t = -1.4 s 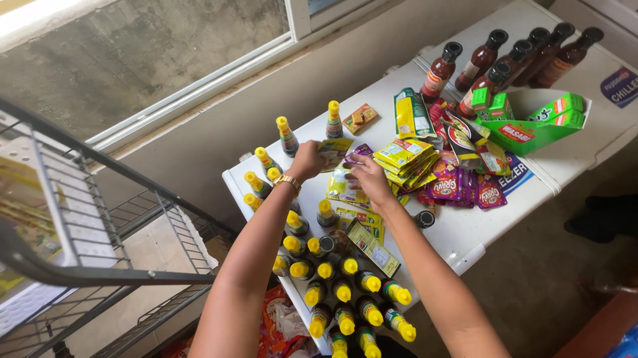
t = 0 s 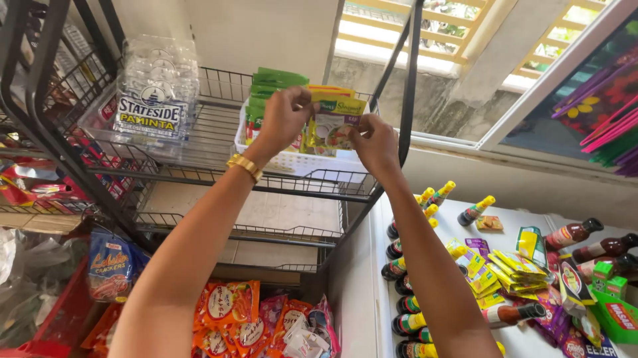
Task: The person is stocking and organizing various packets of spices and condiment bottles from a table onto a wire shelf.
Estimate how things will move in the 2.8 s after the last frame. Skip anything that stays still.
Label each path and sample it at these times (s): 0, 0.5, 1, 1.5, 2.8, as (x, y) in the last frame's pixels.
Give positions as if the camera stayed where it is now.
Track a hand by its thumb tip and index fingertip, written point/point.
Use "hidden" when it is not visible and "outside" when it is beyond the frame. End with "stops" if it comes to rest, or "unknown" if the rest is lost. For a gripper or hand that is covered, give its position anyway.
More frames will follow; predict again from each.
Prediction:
yellow Knorr seasoning packets: (333, 126) (322, 133) (322, 134) (322, 134) (387, 130)
left hand: (318, 105)/(314, 100) (309, 117)/(308, 113) (308, 117)/(306, 115) (308, 117)/(305, 116) (521, 186)/(530, 174)
right hand: (348, 131)/(355, 125) (335, 145)/(340, 140) (344, 153)/(338, 146) (349, 151)/(345, 140) (554, 183)/(551, 165)

